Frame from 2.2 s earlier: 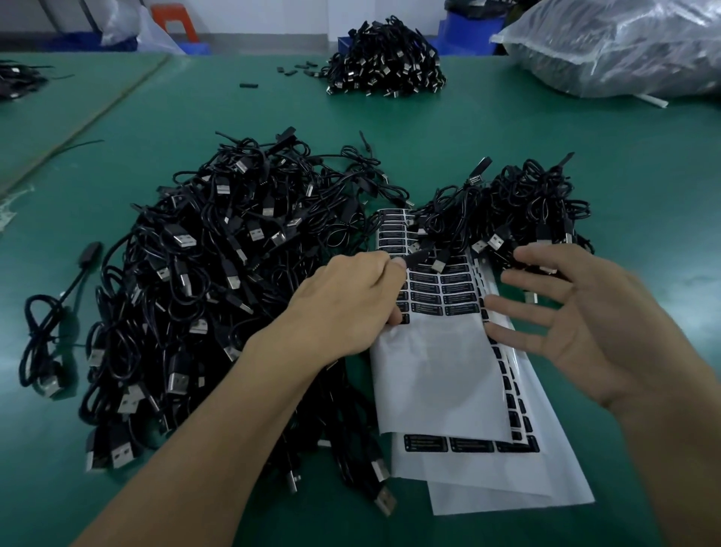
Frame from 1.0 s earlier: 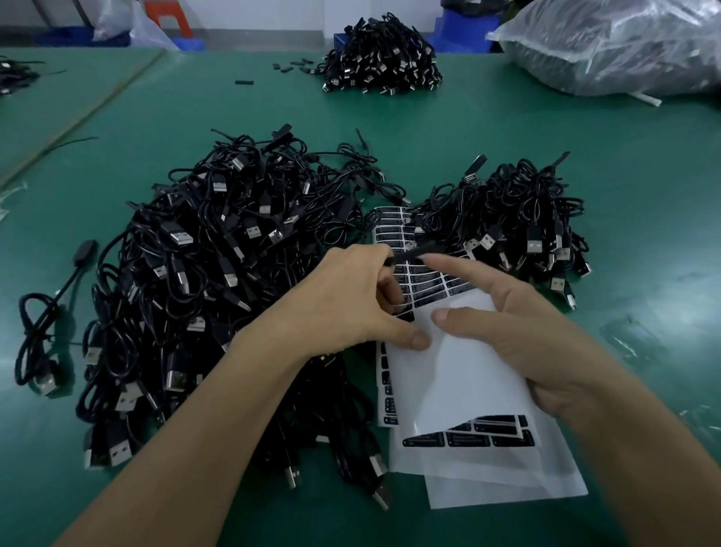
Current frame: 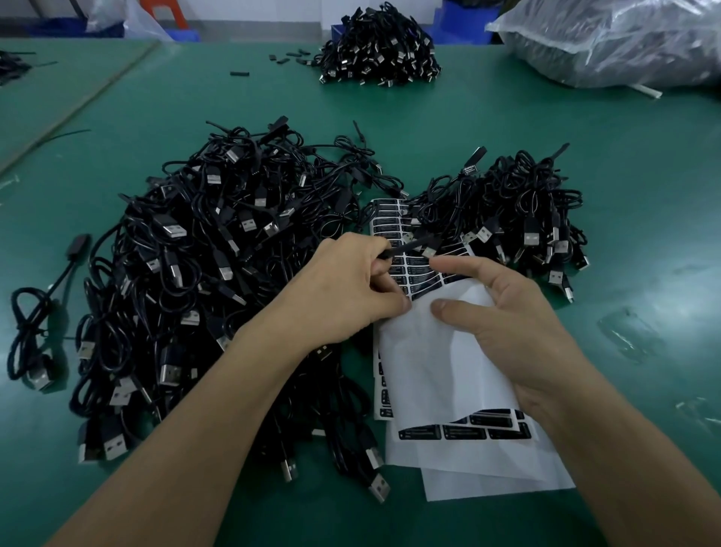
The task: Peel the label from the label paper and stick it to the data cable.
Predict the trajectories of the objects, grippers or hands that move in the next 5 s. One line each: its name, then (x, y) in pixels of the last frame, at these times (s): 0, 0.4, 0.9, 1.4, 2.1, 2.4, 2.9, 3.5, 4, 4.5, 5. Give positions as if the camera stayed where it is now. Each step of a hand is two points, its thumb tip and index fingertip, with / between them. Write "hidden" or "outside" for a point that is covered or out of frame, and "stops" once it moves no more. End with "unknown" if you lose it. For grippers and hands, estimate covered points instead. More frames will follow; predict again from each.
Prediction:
black USB data cable: (408, 246) (370, 198) (414, 213) (406, 214) (442, 244) (448, 246) (434, 274) (440, 251) (438, 256) (434, 263) (435, 264)
white sheet of black labels: (437, 312) (434, 319) (436, 340) stops
small black label: hidden (393, 280) (416, 269) (442, 258) (455, 242) (458, 241) (454, 251) (452, 245) (443, 252) (437, 259) (437, 260)
left hand: (395, 302)/(363, 280) (382, 264)/(342, 248) (426, 270)/(379, 257) (390, 221)/(400, 270) (425, 257)/(440, 276) (424, 258)/(435, 259) (437, 285)/(453, 294) (419, 257)/(435, 274) (430, 281)/(446, 289) (430, 291)/(451, 282) (423, 286)/(446, 293)
right hand: (427, 308)/(425, 264) (427, 315)/(453, 257) (413, 282)/(427, 298) (448, 264)/(439, 273) (454, 249)/(453, 269) (454, 250)/(449, 259) (452, 258)/(449, 255) (454, 249)/(447, 256) (447, 258)/(439, 259) (441, 263)/(431, 274) (443, 262)/(434, 272)

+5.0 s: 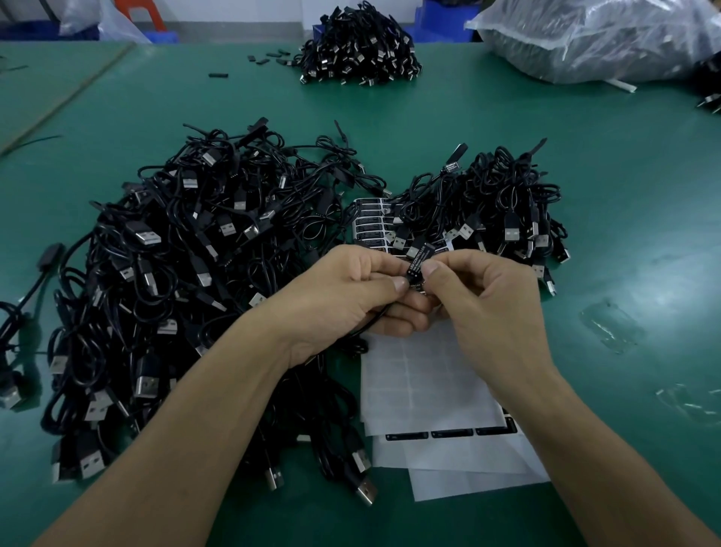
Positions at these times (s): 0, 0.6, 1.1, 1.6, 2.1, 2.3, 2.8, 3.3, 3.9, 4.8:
black USB data cable: (418, 263) (420, 267) (419, 265) (419, 265) (422, 269) (422, 270) (421, 273) (418, 278) (416, 277) (424, 268)
right hand: (426, 260)/(417, 271) (425, 268)/(424, 279) (425, 262)/(426, 274) (428, 261)/(422, 267) (431, 265)/(425, 269) (431, 266)/(425, 263) (429, 266)/(426, 260) (420, 260)/(433, 283) (422, 257)/(441, 266) (435, 264)/(434, 272)

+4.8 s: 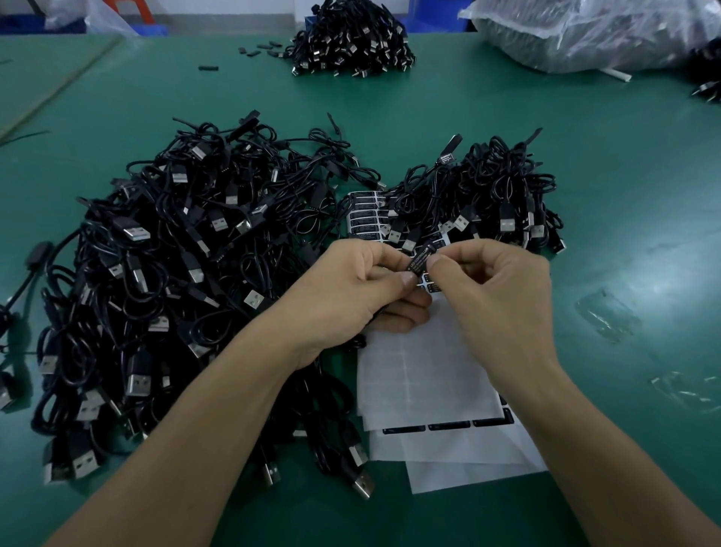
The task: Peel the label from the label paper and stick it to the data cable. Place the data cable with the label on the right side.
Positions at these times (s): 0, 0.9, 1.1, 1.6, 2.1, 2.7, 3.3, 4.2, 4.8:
black USB data cable: (419, 261) (418, 256) (417, 256) (417, 256) (417, 256) (416, 257) (413, 258) (416, 261) (390, 232)
small black label: (421, 258) (420, 254) (419, 254) (419, 254) (419, 254) (417, 256) (414, 256) (406, 232) (399, 214)
left hand: (414, 279)/(425, 283) (410, 279)/(421, 277) (409, 278)/(421, 278) (411, 277)/(417, 278) (411, 280)/(416, 278) (410, 280)/(414, 279) (412, 282)/(417, 279) (422, 275)/(423, 286) (405, 227)/(404, 229)
right hand: (430, 256)/(429, 264) (427, 254)/(426, 272) (426, 253)/(423, 273) (426, 254)/(422, 272) (425, 253)/(422, 269) (424, 252)/(421, 268) (424, 253)/(421, 264) (426, 241)/(417, 268) (361, 298)/(373, 276)

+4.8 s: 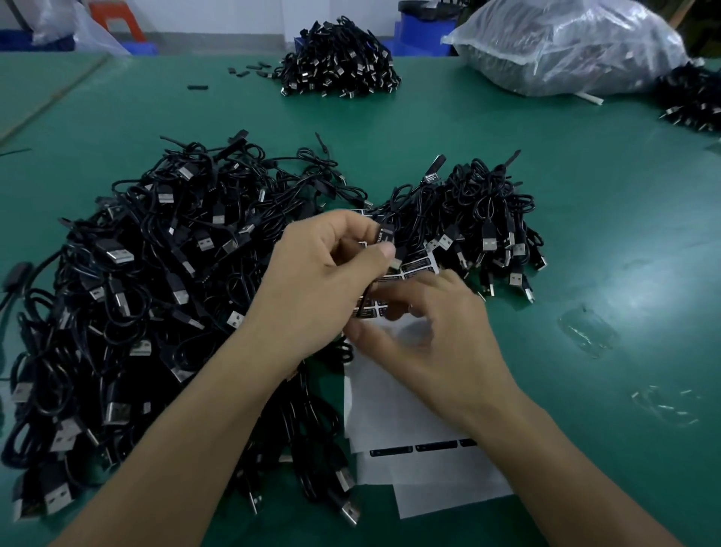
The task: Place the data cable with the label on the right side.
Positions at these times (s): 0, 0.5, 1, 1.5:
black USB data cable: (377, 250) (335, 277) (469, 237) (487, 205)
left hand: (391, 247)/(390, 249) (301, 173)/(309, 205) (320, 218)/(332, 231) (327, 235)/(336, 244)
right hand: (348, 318)/(360, 294) (346, 323)/(348, 339) (474, 215)/(461, 235) (491, 138)/(521, 128)

